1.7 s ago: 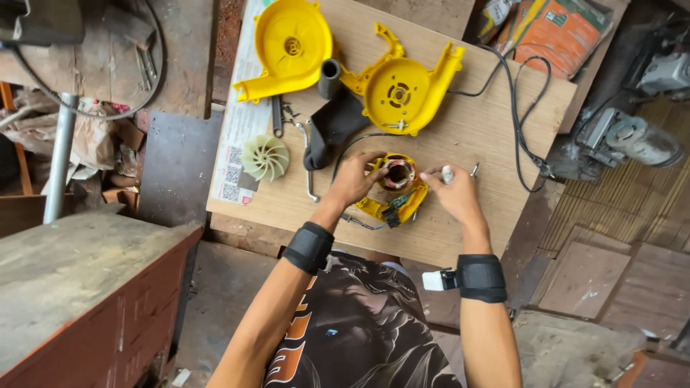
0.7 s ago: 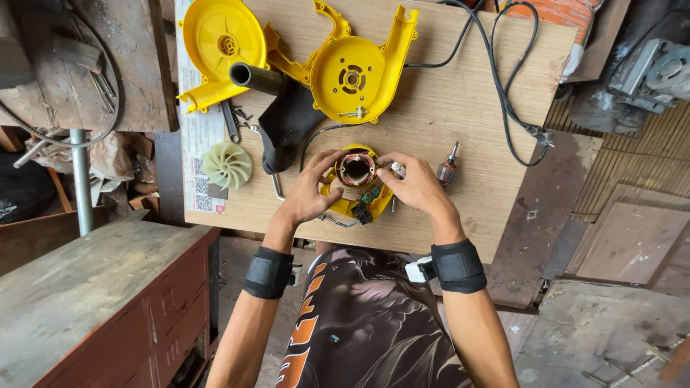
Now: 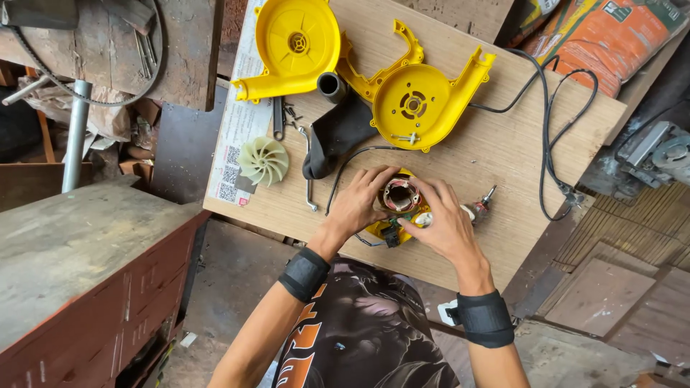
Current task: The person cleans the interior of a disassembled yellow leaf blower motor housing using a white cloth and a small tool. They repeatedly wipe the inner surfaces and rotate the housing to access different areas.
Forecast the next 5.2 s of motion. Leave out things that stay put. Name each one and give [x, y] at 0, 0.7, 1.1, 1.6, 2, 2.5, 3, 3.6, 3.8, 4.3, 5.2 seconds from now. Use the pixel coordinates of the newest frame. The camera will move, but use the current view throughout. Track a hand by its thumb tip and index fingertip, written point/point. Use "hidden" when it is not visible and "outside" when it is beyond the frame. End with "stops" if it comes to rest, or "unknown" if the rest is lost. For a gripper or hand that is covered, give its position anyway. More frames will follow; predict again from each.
white cloth-wrapped brush: [440, 217] [430, 206] [426, 207] [433, 205] [451, 213] [417, 200] [414, 198] [412, 196] [412, 196] [414, 196] [408, 201]
left hand: [388, 219]/[397, 165] [389, 219]/[403, 167] [387, 224]/[405, 169] [388, 222]/[405, 168] [407, 224]/[411, 187] [383, 196]/[387, 181] [390, 168]/[377, 176] [383, 162]/[385, 160] [383, 165]/[390, 161] [386, 163]/[394, 158] [381, 170]/[395, 160]
right hand: [404, 221]/[414, 179] [397, 217]/[402, 179] [398, 220]/[402, 181] [403, 220]/[406, 179] [442, 216]/[440, 195] [422, 214]/[433, 194] [423, 211]/[433, 191] [429, 205]/[431, 196] stops

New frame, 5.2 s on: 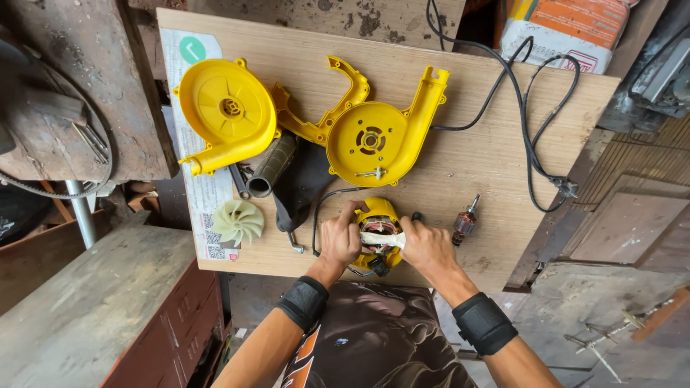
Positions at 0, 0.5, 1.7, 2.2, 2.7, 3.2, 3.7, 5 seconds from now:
yellow motor housing with copper stator: [377, 234] [382, 234] [397, 267] [388, 264] [373, 255] stops
white cloth-wrapped brush: [388, 239] [393, 230] [458, 277] [394, 256] [379, 245] [381, 253] [386, 246] [384, 241]
left hand: [351, 221]/[364, 207] [357, 215]/[367, 203] [384, 263]/[397, 237] [378, 258]/[377, 223] [372, 257]/[373, 221] [368, 251]/[369, 208] [367, 255]/[370, 215] [370, 250]/[372, 211]
right hand: [415, 236]/[409, 224] [412, 233]/[412, 221] [451, 282]/[450, 270] [395, 271]/[390, 238] [377, 255]/[384, 228] [378, 263]/[388, 237] [376, 259]/[384, 225] [380, 257]/[380, 223]

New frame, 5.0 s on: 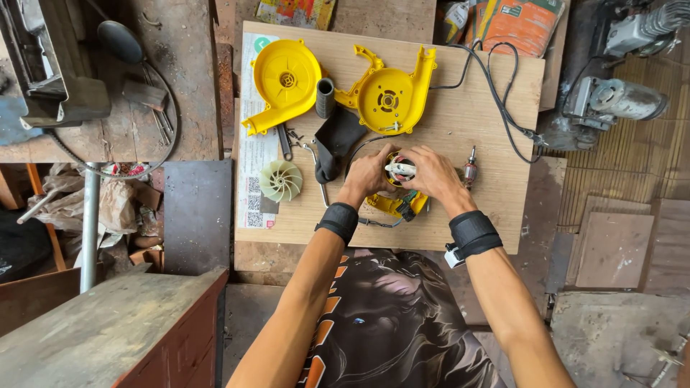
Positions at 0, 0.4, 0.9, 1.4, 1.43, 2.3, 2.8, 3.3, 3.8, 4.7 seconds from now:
yellow motor housing with copper stator: [400, 185] [400, 183] [402, 181] [404, 180] [406, 180] [408, 179] [409, 175] stops
white cloth-wrapped brush: [406, 169] [406, 168] [408, 167] [438, 155] [444, 154] [436, 163] [438, 153] [415, 142] [416, 146] [478, 179]
left hand: [395, 190]/[394, 150] [403, 190]/[397, 147] [402, 189]/[398, 147] [399, 188]/[396, 148] [399, 189]/[397, 148] [417, 161]/[401, 141] [415, 161]/[408, 143] [397, 163]/[402, 142] [397, 168]/[400, 145] [403, 179]/[394, 145]
right hand: [405, 186]/[402, 153] [403, 185]/[401, 153] [404, 183]/[402, 154] [429, 170]/[430, 149] [434, 165]/[436, 148] [421, 172]/[427, 173] [423, 161]/[426, 163] [414, 158]/[421, 150] [412, 161]/[416, 153] [466, 168]/[464, 169]

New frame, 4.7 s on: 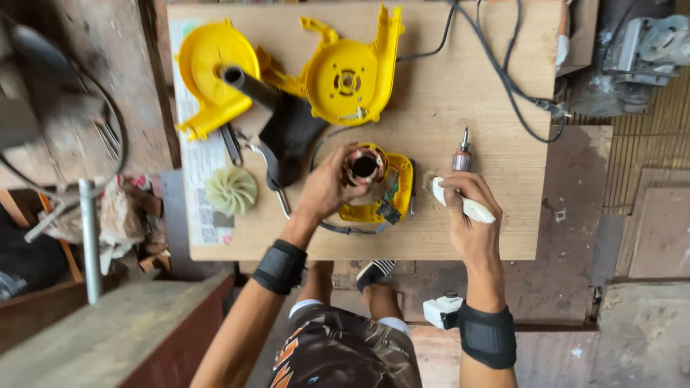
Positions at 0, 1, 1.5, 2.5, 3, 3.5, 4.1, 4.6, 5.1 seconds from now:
yellow motor housing with copper stator: [373, 182] [357, 164] [369, 159] [380, 171] stops
white cloth-wrapped brush: [461, 202] [438, 232] [429, 221] [458, 199] [444, 178] [432, 174] [459, 172] [406, 153] [436, 145]
left hand: [370, 192]/[356, 148] [358, 174]/[338, 134] [368, 174]/[341, 130] [381, 181]/[364, 141] [382, 182]/[366, 138] [378, 187]/[370, 143] [377, 184]/[371, 144] [385, 181]/[377, 140] [388, 182]/[377, 141]
right hand: [442, 188]/[443, 185] [427, 238]/[431, 227] [430, 240]/[417, 220] [442, 213]/[451, 193] [433, 185]/[452, 169] [428, 179]/[432, 155] [431, 173]/[441, 158] [391, 162]/[397, 152] [413, 156]/[423, 147]

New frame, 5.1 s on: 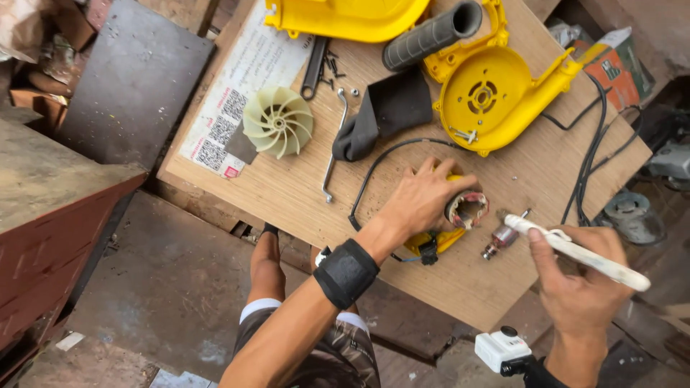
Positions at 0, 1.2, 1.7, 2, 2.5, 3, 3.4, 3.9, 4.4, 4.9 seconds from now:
yellow motor housing with copper stator: [453, 219] [450, 225] [446, 228] [437, 226] [457, 232] [454, 229] [444, 219] [437, 220] stops
white cloth-wrapped brush: [566, 248] [541, 288] [519, 291] [469, 243] [549, 255] [531, 211] [484, 222] [472, 240] [496, 235] [500, 237]
left hand: [453, 232]/[476, 188] [449, 226]/[467, 185] [437, 230]/[464, 191] [435, 228]/[465, 189] [457, 241]/[476, 189] [450, 240]/[464, 187] [436, 231]/[457, 196] [431, 230]/[451, 194] [440, 232]/[446, 183] [441, 233]/[444, 181]
right hand: [526, 238]/[543, 237] [514, 262]/[533, 267] [492, 274]/[507, 273] [455, 247]/[461, 239] [541, 259]/[553, 248] [537, 211]/[533, 198] [480, 230]/[485, 221] [467, 242]/[479, 239] [484, 229]/[500, 230] [489, 234]/[505, 230]

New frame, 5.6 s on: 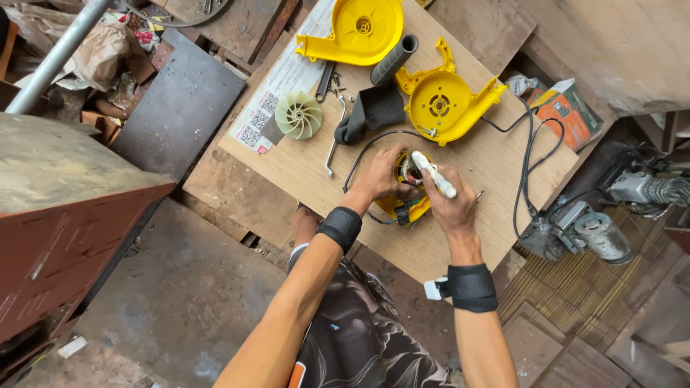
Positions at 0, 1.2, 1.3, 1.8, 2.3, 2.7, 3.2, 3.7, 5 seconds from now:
yellow motor housing with copper stator: [408, 184] [412, 187] [412, 187] [414, 187] [416, 188] [417, 188] [418, 189] [421, 191] [405, 181]
white cloth-wrapped brush: [432, 175] [455, 183] [459, 188] [453, 171] [477, 210] [454, 192] [451, 188] [440, 172] [439, 174]
left hand: [414, 194]/[411, 150] [414, 192]/[411, 151] [414, 192]/[412, 151] [414, 195]/[414, 152] [418, 193]/[418, 152] [415, 179]/[420, 176] [417, 178]/[423, 173] [423, 181]/[425, 173] [406, 185]/[415, 154]
right hand: [426, 175]/[438, 171] [455, 181]/[462, 185] [454, 186]/[461, 190] [446, 175]/[455, 174] [473, 205]/[480, 208] [453, 191]/[458, 190] [447, 190]/[454, 185] [435, 172]/[440, 167] [437, 173]/[443, 172]

